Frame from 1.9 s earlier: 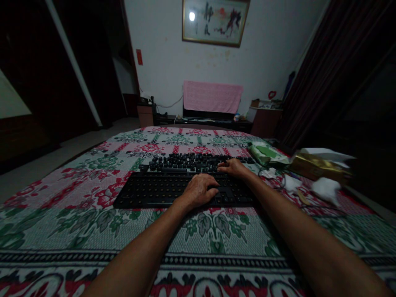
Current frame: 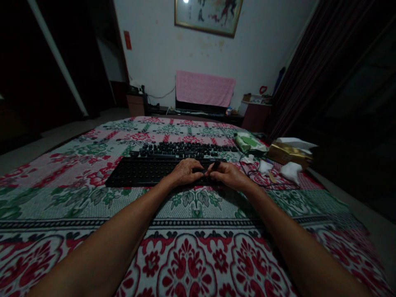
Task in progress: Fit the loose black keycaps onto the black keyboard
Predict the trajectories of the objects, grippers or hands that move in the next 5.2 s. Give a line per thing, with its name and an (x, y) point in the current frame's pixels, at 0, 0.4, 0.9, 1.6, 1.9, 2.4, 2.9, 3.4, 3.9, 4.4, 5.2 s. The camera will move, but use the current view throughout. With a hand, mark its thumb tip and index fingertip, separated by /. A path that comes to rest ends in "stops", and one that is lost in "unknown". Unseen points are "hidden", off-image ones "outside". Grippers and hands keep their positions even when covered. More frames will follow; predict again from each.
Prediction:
right hand: (211, 176)/(208, 174) (209, 177)/(206, 176) (207, 176)/(204, 177) (207, 173)/(206, 175) (207, 176)/(205, 178) (209, 172)/(208, 175) (212, 167)/(211, 170) (210, 167)/(208, 170) (211, 167)/(209, 170) (210, 167)/(208, 169) (213, 163)/(211, 164)

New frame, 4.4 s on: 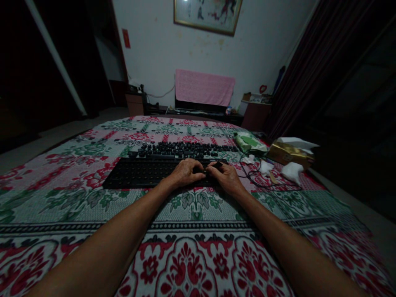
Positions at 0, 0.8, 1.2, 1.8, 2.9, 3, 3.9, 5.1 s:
small black prying tool: (217, 166) (221, 163) (220, 165) (213, 171) (222, 152) (219, 149) (212, 151) (225, 157)
black keycap: hidden hidden hidden (206, 174) (214, 154) (212, 153) hidden hidden
right hand: (210, 168)/(208, 170) (213, 164)/(211, 164) (219, 167)/(213, 167) (209, 176)/(208, 171) (214, 155)/(216, 153) (212, 154)/(213, 151) (209, 156)/(209, 151) (218, 160)/(216, 161)

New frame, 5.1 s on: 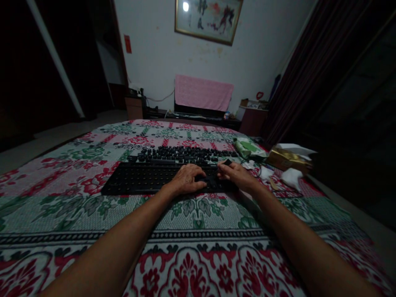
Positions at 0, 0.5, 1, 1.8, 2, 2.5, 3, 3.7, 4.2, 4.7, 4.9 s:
small black prying tool: (226, 163) (225, 172) (222, 173) (225, 172) (225, 173) (223, 174) (221, 174) (222, 174) (221, 172) (220, 170) (217, 169)
right hand: (219, 166)/(217, 167) (221, 178)/(217, 177) (219, 180)/(217, 183) (221, 181)/(217, 179) (219, 181)/(216, 180) (218, 182)/(215, 181) (217, 181)/(214, 182) (216, 181)/(215, 182) (216, 179)/(215, 179) (215, 175)/(213, 175) (212, 174)/(210, 175)

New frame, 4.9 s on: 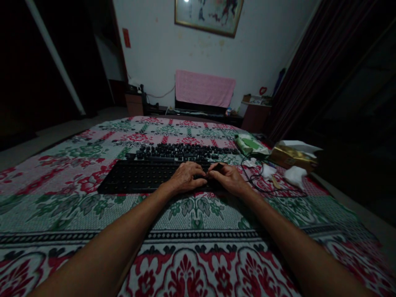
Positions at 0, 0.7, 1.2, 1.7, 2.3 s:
small black prying tool: (217, 167) (227, 162) (213, 171) (214, 171) (216, 153)
black keycap: hidden hidden (204, 173) (204, 173) (210, 156)
right hand: (211, 172)/(209, 173) (222, 166)/(219, 166) (204, 173)/(210, 178) (205, 174)/(209, 177) (210, 157)/(216, 159)

